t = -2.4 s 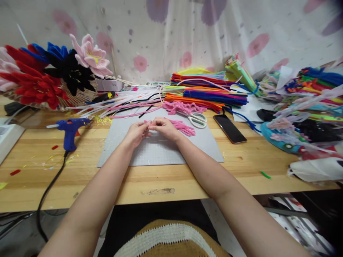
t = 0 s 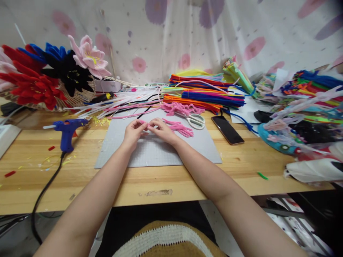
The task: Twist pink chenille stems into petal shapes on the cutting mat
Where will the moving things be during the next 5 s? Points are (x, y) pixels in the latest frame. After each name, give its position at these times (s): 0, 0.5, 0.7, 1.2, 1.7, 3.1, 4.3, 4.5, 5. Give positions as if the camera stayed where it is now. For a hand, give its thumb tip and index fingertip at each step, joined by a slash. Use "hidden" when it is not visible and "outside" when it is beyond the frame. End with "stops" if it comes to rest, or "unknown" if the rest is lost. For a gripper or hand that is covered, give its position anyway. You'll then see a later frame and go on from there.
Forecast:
left hand: (150, 123)/(146, 124) (148, 122)/(145, 124) (147, 122)/(144, 123) (151, 125)/(148, 124) (150, 127)/(149, 126) (148, 128)/(149, 121) (150, 125)/(147, 128) (150, 125)/(146, 128) (143, 120)/(143, 122)

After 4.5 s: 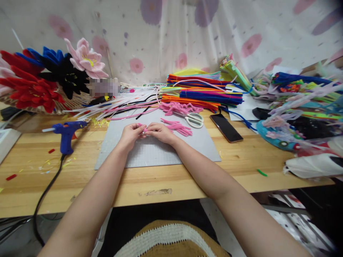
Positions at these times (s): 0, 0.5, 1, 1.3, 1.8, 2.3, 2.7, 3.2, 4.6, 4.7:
small pink chenille petal: (144, 129) (140, 124) (133, 122) (132, 124) (136, 121) stops
bunch of short pink chenille stems: hidden hidden hidden hidden (171, 125) (164, 119) (157, 127) (157, 128) (152, 130) (152, 130)
left hand: (148, 125)/(145, 129) (141, 121)/(142, 122) (136, 121)/(132, 114) (136, 122)/(132, 115) (123, 121)/(119, 117) (130, 124)/(129, 115) (152, 129)/(153, 126) (158, 133)/(157, 135) (153, 130)/(148, 129) (153, 130)/(148, 129)
right hand: (145, 133)/(144, 136) (150, 129)/(148, 126) (180, 127)/(179, 126) (181, 123)/(179, 123) (175, 127)/(175, 125) (169, 120)/(167, 118) (159, 129)/(158, 124) (158, 127)/(158, 119) (155, 129)/(156, 124) (156, 129)/(156, 124)

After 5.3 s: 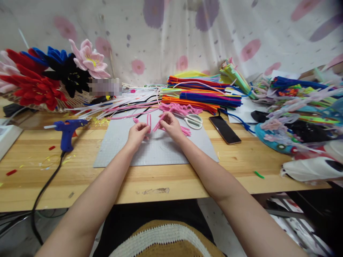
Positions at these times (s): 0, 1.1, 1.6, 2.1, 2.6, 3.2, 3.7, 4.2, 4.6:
bunch of short pink chenille stems: (152, 126) (151, 126) (151, 124) (150, 124) (145, 121) (144, 123) (147, 124) (144, 124) (151, 129)
left hand: (153, 126)/(149, 128) (153, 126)/(150, 129) (153, 125)/(151, 128) (151, 123)/(148, 126) (144, 116)/(143, 120) (141, 114)/(142, 114) (147, 114)/(148, 117) (141, 115)/(144, 117) (130, 105)/(127, 104)
right hand: (160, 122)/(160, 118) (159, 124)/(156, 119) (157, 124)/(151, 115) (154, 126)/(149, 117) (147, 128)/(145, 132) (144, 128)/(148, 133) (148, 128)/(150, 133) (145, 129)/(149, 135) (153, 131)/(158, 140)

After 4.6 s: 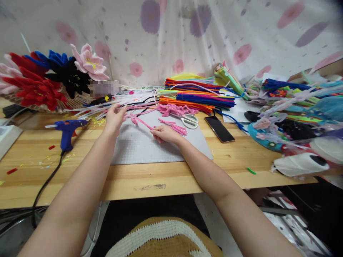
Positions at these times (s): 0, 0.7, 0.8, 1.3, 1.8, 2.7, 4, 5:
bunch of short pink chenille stems: (148, 128) (152, 132) (152, 130) (152, 129) (153, 128) (149, 129) (149, 126) (148, 121)
left hand: (129, 105)/(126, 105) (156, 135)/(155, 138) (156, 131)/(156, 135) (153, 129)/(154, 132) (155, 128)/(154, 131) (150, 128)/(151, 128) stops
right hand: (150, 130)/(155, 139) (160, 124)/(166, 130) (160, 123)/(166, 129) (156, 122)/(158, 125) (151, 121)/(157, 125) (151, 126)/(151, 126) (155, 120)/(155, 115) (150, 122)/(152, 125)

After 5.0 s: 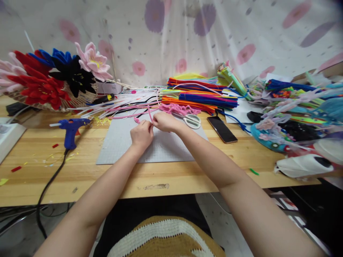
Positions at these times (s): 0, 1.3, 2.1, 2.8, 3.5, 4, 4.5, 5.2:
bunch of short pink chenille stems: (151, 121) (149, 124) (150, 124) (147, 129) (146, 126) (146, 121) (151, 124) (155, 123)
left hand: (152, 126)/(152, 128) (141, 118)/(142, 115) (153, 129)/(154, 131) (146, 127)/(144, 131) (147, 122)/(146, 127) (151, 123)/(154, 124) (154, 129)/(157, 132) (155, 131)/(156, 133)
right hand: (153, 122)/(154, 125) (150, 129)/(150, 133) (150, 123)/(148, 125) (148, 129)/(150, 136) (146, 126)/(149, 134) (145, 129)/(147, 136) (151, 126)/(151, 130) (151, 127)/(152, 129)

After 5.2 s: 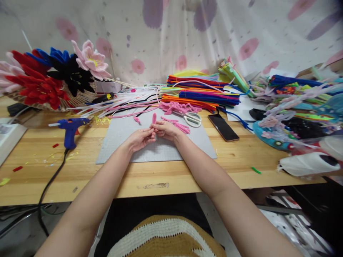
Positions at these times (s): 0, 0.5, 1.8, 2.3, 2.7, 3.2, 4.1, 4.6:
bunch of short pink chenille stems: (154, 121) (154, 126) (154, 125) (150, 136) (147, 136) (148, 133) (152, 130) (151, 126)
right hand: (150, 126)/(151, 128) (154, 118)/(154, 120) (158, 113)/(157, 120) (153, 124)/(155, 127) (152, 129)/(154, 131) (151, 122)/(154, 130) (153, 122)/(158, 126) (151, 124)/(151, 129)

